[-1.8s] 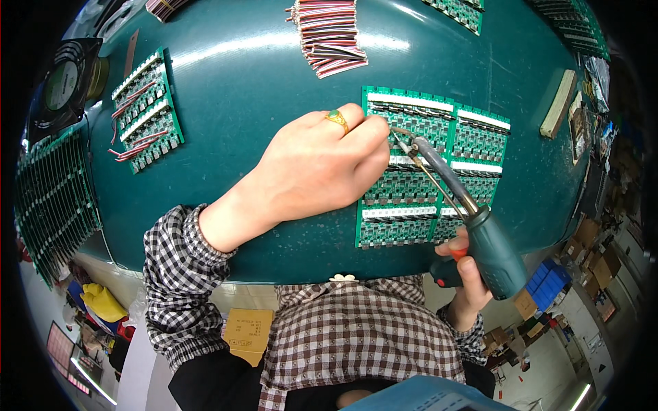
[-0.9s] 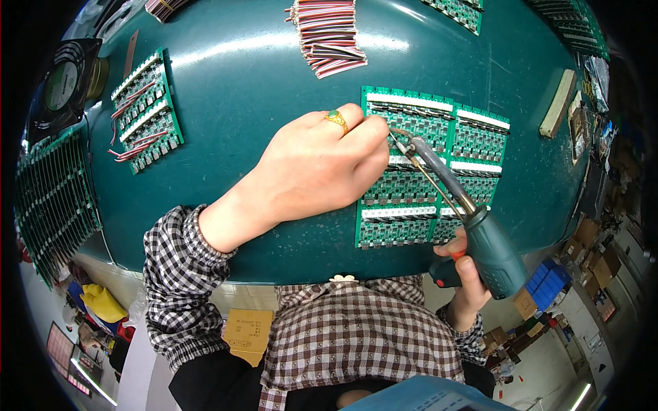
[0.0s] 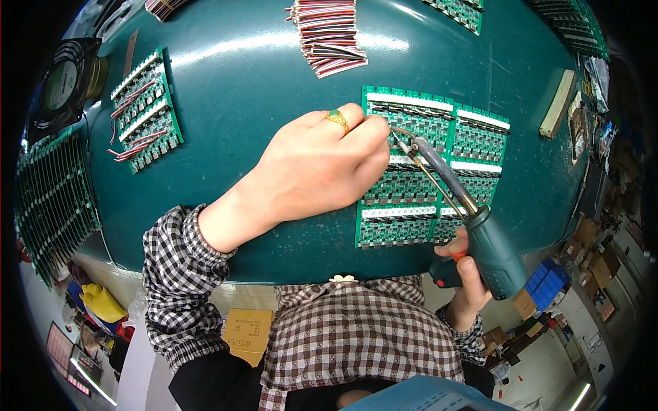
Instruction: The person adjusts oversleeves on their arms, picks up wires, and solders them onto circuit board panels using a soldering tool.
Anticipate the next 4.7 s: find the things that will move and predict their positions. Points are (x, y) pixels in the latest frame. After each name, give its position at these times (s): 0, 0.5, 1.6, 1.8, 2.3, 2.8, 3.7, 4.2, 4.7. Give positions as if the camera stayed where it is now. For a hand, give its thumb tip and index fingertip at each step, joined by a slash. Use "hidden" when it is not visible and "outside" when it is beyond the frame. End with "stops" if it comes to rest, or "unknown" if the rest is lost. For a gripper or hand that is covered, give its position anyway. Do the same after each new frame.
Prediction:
teal soldering gun: (484, 233) (482, 233) (481, 235) (481, 234) (480, 234) (484, 236) (517, 228) stops
left hand: (360, 154)/(376, 135) (360, 154)/(376, 135) (360, 154)/(375, 137) (360, 154)/(375, 137) (360, 153)/(375, 136) (360, 153)/(375, 136) (318, 74)/(318, 66) stops
right hand: (463, 260)/(465, 227) (462, 258)/(463, 227) (460, 260)/(462, 228) (458, 261)/(461, 227) (456, 260)/(458, 227) (461, 261)/(462, 230) (508, 256)/(491, 225) stops

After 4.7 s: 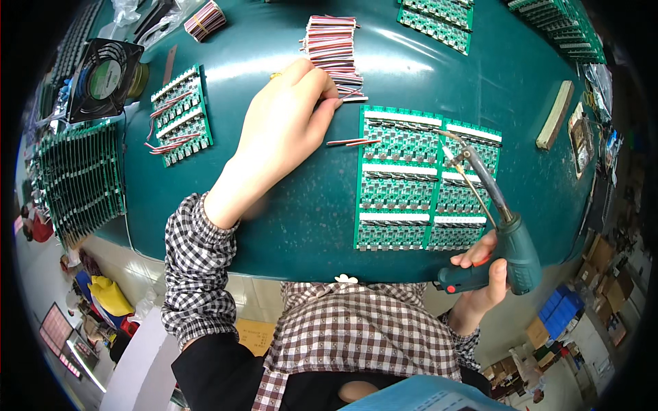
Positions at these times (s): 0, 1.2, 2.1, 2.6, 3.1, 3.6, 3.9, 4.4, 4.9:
teal soldering gun: (513, 236) (511, 239) (510, 239) (505, 233) (523, 218) (531, 225) (527, 225) (528, 223) (536, 224)
narrow green circuit board panel: (437, 20) (437, 20) (437, 20) (437, 20) (437, 20) (437, 20) (437, 20) (437, 20) outside
left hand: (329, 99)/(324, 93) (368, 145)/(376, 137) (364, 151)/(382, 140) (365, 157)/(382, 143) (369, 159)/(379, 147) (372, 153)/(384, 140) (372, 158)/(382, 145) (375, 141)/(388, 130) outside
right hand: (499, 262)/(490, 232) (501, 262)/(490, 235) (499, 262)/(493, 230) (495, 254)/(485, 230) (523, 230)/(505, 212) (535, 235)/(517, 218) (530, 236)/(512, 219) (530, 232)/(512, 215) (537, 230)/(523, 213)

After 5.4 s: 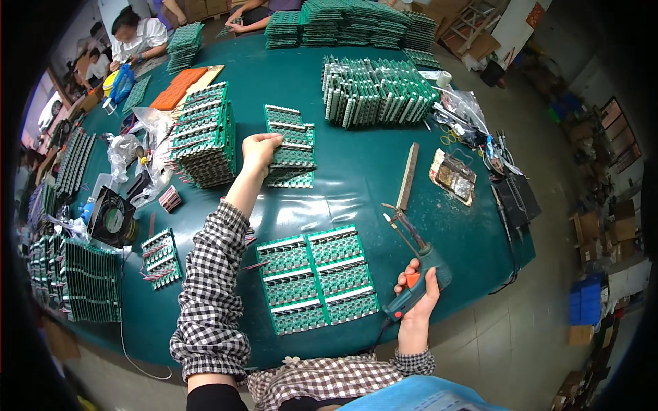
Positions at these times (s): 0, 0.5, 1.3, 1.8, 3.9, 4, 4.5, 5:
teal soldering gun: (429, 264) (431, 261) (434, 261) (435, 260) hidden hidden (437, 258) (438, 253)
left hand: (281, 138)/(280, 139) (285, 154)/(284, 153) (329, 194)/(327, 192) (342, 183)/(340, 184) (274, 272)/(275, 265) stops

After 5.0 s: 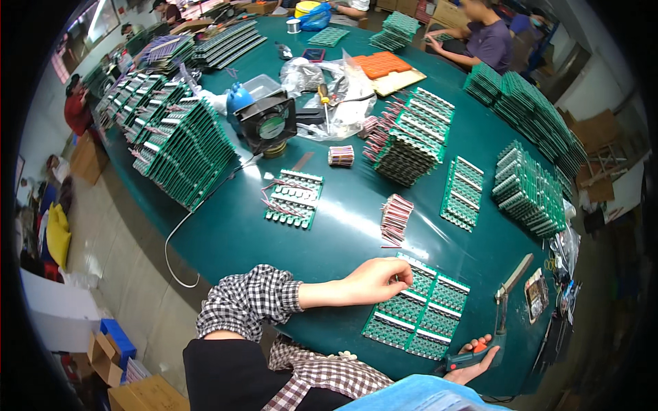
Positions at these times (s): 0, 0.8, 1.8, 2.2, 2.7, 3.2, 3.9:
left hand: (402, 286)/(407, 281) (395, 284)/(398, 280) (391, 283)/(392, 279) (394, 283)/(395, 280) (397, 280)/(399, 274) (397, 283)/(401, 279) (388, 272)/(390, 272)

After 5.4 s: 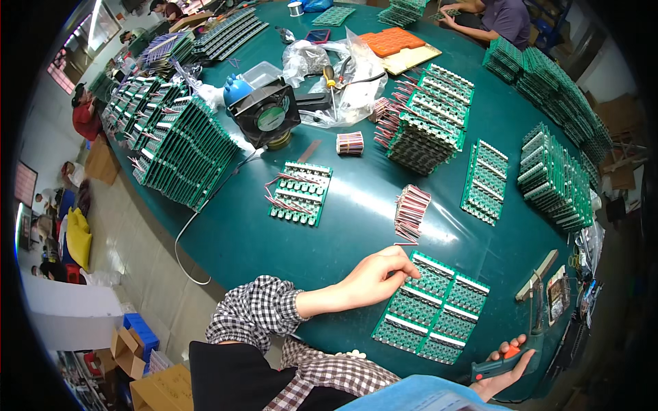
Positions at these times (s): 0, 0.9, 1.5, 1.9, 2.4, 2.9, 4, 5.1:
teal soldering gun: (533, 344) (510, 318) (506, 316) (503, 320) (504, 319) (517, 314) (507, 319) (494, 321)
short red, white and black wire: hidden hidden hidden hidden hidden (407, 273) (444, 272) (444, 265)
left hand: (402, 278)/(415, 277) (404, 271)/(409, 268) (403, 275)/(414, 270) (403, 275)/(413, 269) (398, 273)/(405, 273) (397, 269)/(409, 267) (450, 254)/(457, 249) (458, 247)/(462, 249)
right hand: (531, 350)/(522, 339) (513, 329)/(495, 317) (509, 327)/(492, 317) (506, 329)/(490, 320) (506, 326)/(489, 316) (516, 326)/(498, 312) (505, 335)/(487, 312) (485, 342)/(473, 316)

